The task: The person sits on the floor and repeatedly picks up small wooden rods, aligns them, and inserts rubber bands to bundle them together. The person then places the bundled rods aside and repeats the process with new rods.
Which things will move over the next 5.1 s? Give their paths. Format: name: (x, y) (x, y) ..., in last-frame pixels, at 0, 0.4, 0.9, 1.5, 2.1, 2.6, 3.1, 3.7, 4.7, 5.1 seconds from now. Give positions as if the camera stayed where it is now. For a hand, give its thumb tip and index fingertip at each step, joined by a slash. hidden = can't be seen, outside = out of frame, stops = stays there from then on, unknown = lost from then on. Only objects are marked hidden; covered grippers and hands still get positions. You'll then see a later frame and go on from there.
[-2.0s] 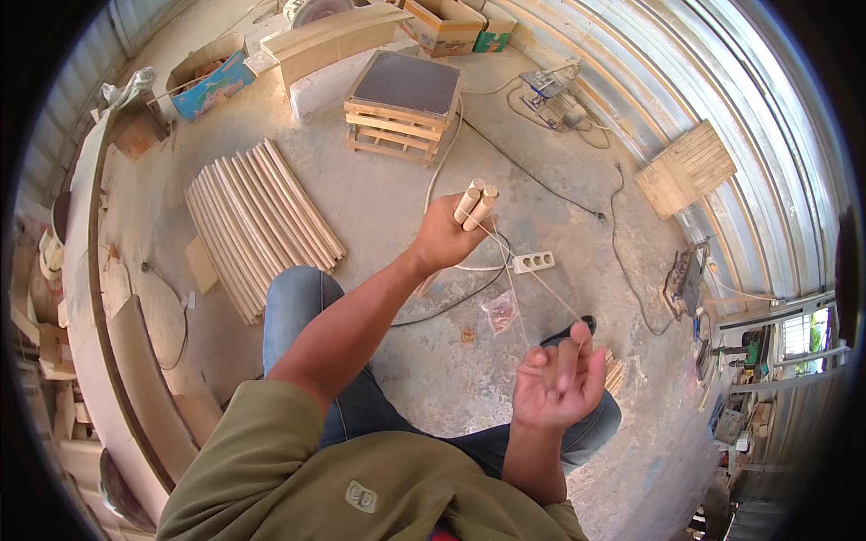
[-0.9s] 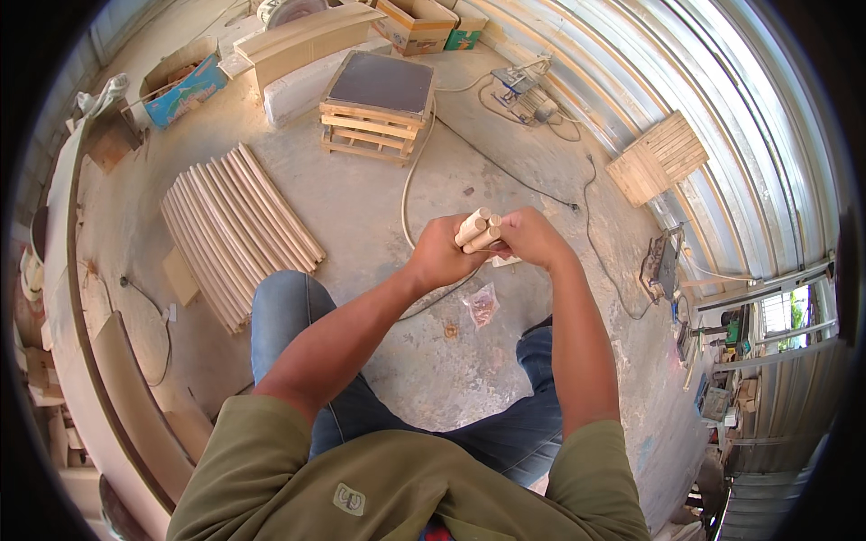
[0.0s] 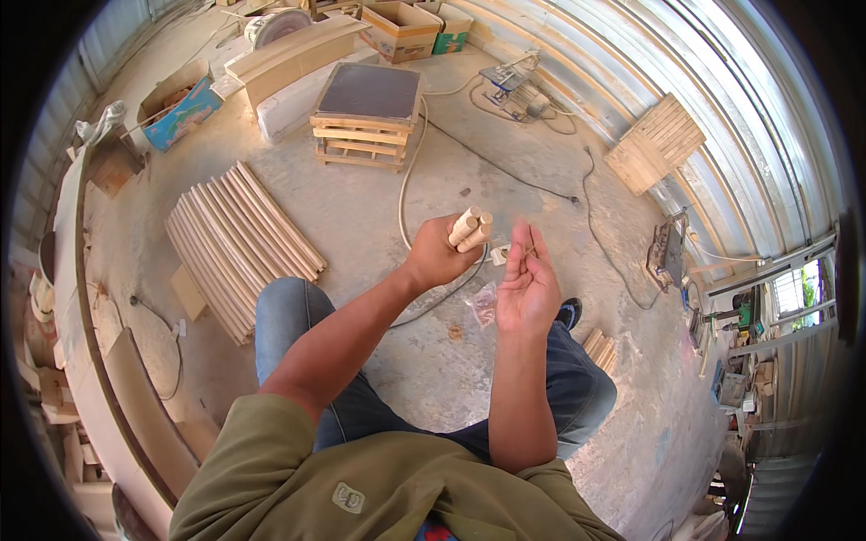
bundle of wooden rods: (470, 231) (483, 231) (481, 234) (455, 203) (468, 213) (485, 201) (413, 212) (406, 211) (417, 99) (679, 374)
rubber band: (529, 250) (515, 247) (494, 242) (462, 236) (495, 222) (435, 180) (379, 146) (401, 130) hidden hidden
left hand: (482, 246)/(478, 236) (486, 248)/(481, 236) (478, 247)/(479, 236) (473, 221)/(454, 227) (476, 228)/(473, 220) (480, 227)/(475, 217) (428, 165)/(416, 171) (471, 167)/(444, 178) outside (378, 220)/(374, 224)
right hand: (544, 247)/(537, 226) (462, 237)/(499, 176) (496, 216)/(494, 232) (469, 281)/(482, 263) (490, 207)/(545, 175) (451, 202)/(444, 140) (402, 281)/(443, 237) (404, 301)/(418, 297) (523, 288)/(546, 273) (634, 414)/(635, 422)

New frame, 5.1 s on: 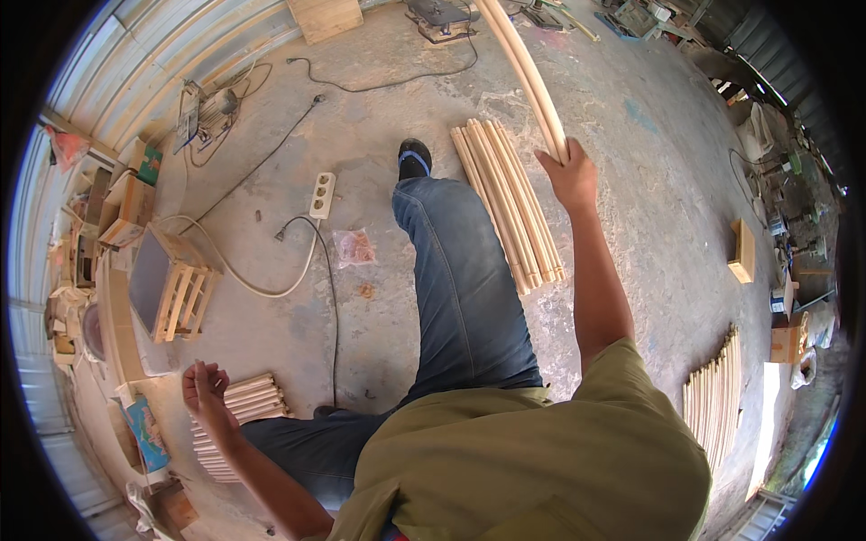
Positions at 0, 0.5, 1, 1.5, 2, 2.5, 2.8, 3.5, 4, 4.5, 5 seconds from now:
bundle of wooden rods: (528, 70) (519, 183) (480, 132) stops
bundle of wooden rods: hidden hidden hidden hidden hidden (224, 393) (228, 395) (228, 395) (226, 389) (246, 389) (191, 371)
left hand: (195, 366)/(200, 368) (257, 364)/(260, 371) (261, 360)/(263, 366) (205, 446)/(211, 444) (273, 420)/(262, 433) stops
right hand: (537, 155)/(556, 155) (532, 242)/(544, 237) (537, 255)/(555, 242) (521, 148)/(530, 139) (286, 325)/(281, 313) (272, 383)/(268, 366) (275, 388)/(271, 368) (275, 390)/(274, 376) (275, 379)/(275, 371) (327, 382)/(328, 377) (302, 371)/(293, 357)

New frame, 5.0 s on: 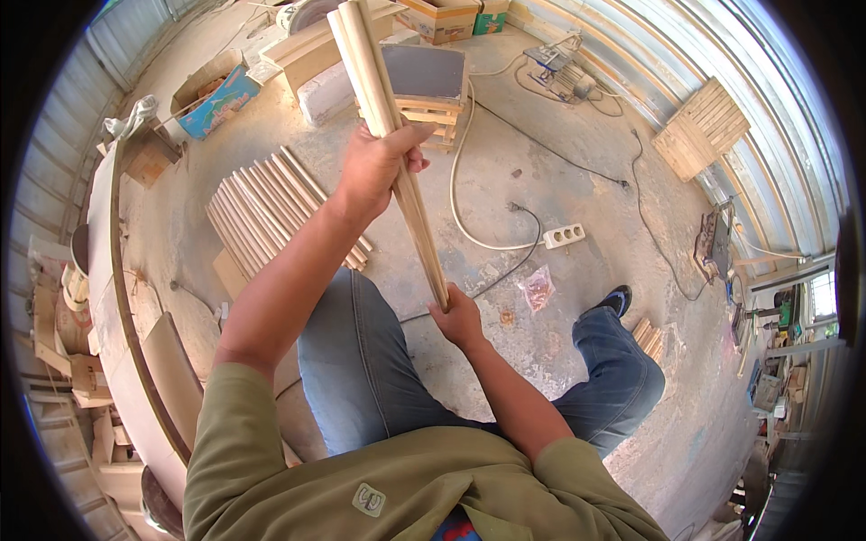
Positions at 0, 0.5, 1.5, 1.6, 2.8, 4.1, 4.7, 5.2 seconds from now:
bundle of wooden rods: (403, 183) (482, 237) (371, 177) (375, 178) (440, 195) (462, 195) (473, 190) (523, 215)
green-tipped wooden rod: hidden (492, 179) hidden hidden (441, 146) (468, 150) (491, 134) (539, 189)
left hand: (430, 130)/(421, 135) (546, 201)/(524, 206) (325, 42)/(331, 53) (348, 54)/(350, 64) (481, 176)/(471, 182) (495, 183)/(481, 190) (523, 178)/(503, 190) (537, 239)/(525, 237)
right hand: (432, 301)/(441, 285) (447, 258)/(455, 253) (444, 286)/(465, 265) (443, 279)/(466, 259) (450, 214)/(455, 196) (495, 202)/(512, 165) (434, 234)/(442, 210) (460, 253)/(474, 224)

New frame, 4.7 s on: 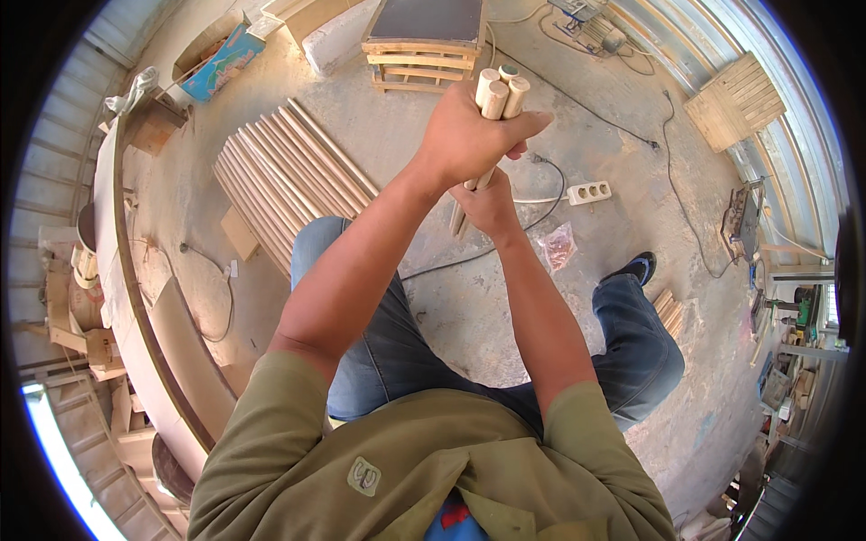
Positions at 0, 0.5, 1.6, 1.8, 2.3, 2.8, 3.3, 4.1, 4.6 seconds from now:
bundle of wooden rods: (487, 135) (545, 166) (574, 247) (585, 220) (455, 126) (422, 135) (417, 156) (288, 207) (281, 251)
green-tipped wooden rod: (507, 73) (564, 138) (588, 236) (603, 206) hidden hidden hidden hidden hidden
left hand: (544, 122)/(520, 135) (559, 195)/(545, 190) (624, 292)/(603, 288) (624, 281)/(604, 276) (514, 20)/(496, 41) outside/(416, 14) (495, 52)/(462, 74) (144, 138)/(149, 163) (135, 194)/(150, 215)
right hand: (445, 183)/(454, 158) (474, 205)/(490, 174) (504, 265)/(511, 251) (495, 267)/(501, 259) (491, 271)/(494, 269) (536, 239)/(509, 243) (523, 246)/(494, 238) (495, 266)/(494, 255) (495, 285)/(501, 274)

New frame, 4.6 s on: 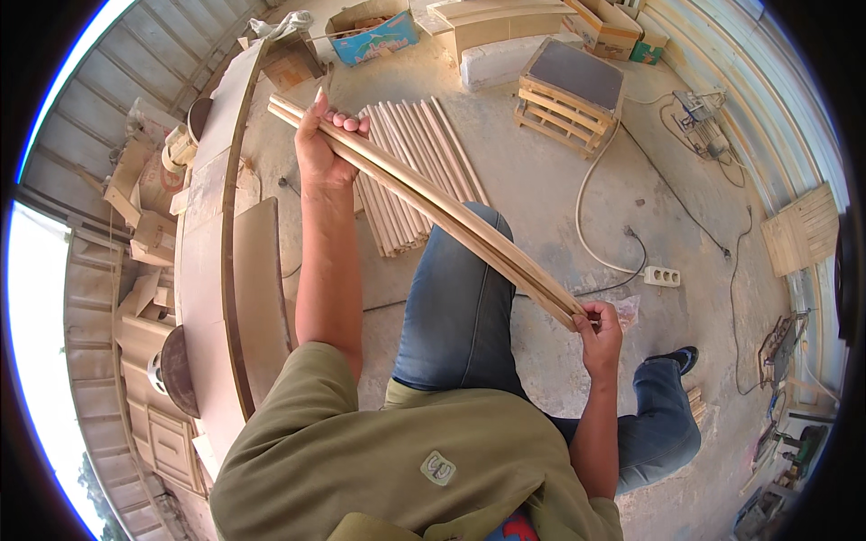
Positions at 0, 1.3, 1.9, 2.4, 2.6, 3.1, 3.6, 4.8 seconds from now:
bundle of wooden rods: (433, 210) (456, 218) (446, 201) (641, 290) (621, 290) (617, 301) (573, 284) (564, 274)
green-tipped wooden rod: hidden hidden hidden (660, 278) (637, 277) (626, 293) (579, 277) (566, 254)
left hand: (318, 96)/(324, 120) (320, 98)/(319, 123) (358, 74)/(363, 98) (658, 318)/(644, 311) (650, 319)/(638, 312) (651, 321)/(636, 315) (634, 306)/(626, 297) (624, 316)/(622, 307)
right hand: (577, 316)/(585, 309) (593, 307)/(600, 306) (531, 313)/(544, 307) (560, 301)/(579, 278) (562, 297)/(585, 273) (560, 301)/(570, 284) (554, 292)/(559, 291) (544, 318)/(552, 291)

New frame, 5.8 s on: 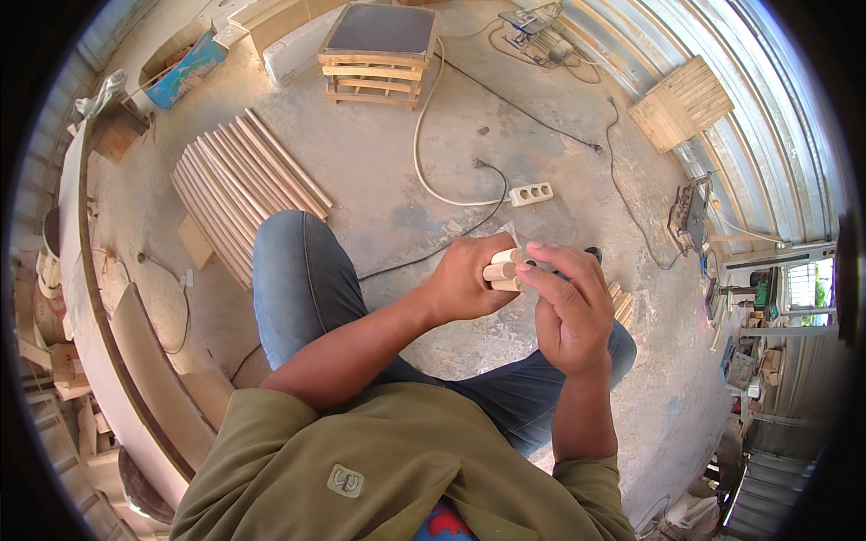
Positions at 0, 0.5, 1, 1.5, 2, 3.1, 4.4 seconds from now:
bundle of wooden rods: (505, 270) (510, 277) (478, 244) (447, 220) (478, 240) (449, 261) (365, 241)
green-tipped wooden rod: (526, 266) (535, 275) (544, 251) (505, 246) (504, 242) (481, 161) (411, 130)
single wooden rod: hidden hidden (290, 156) (290, 156) (290, 156) (290, 156) (345, 108)
left hand: (521, 283)/(512, 267) (525, 291)/(510, 272) (508, 266)/(504, 245) (490, 242)/(487, 218) (506, 270)/(507, 239) (478, 264)/(447, 258) (411, 220)/(390, 221)
right hand: (545, 284)/(526, 262) (540, 277)/(542, 250) (580, 241)/(583, 226) (563, 228)/(565, 204) (519, 252)/(506, 214) (508, 227)/(501, 225) (411, 126)/(417, 124)

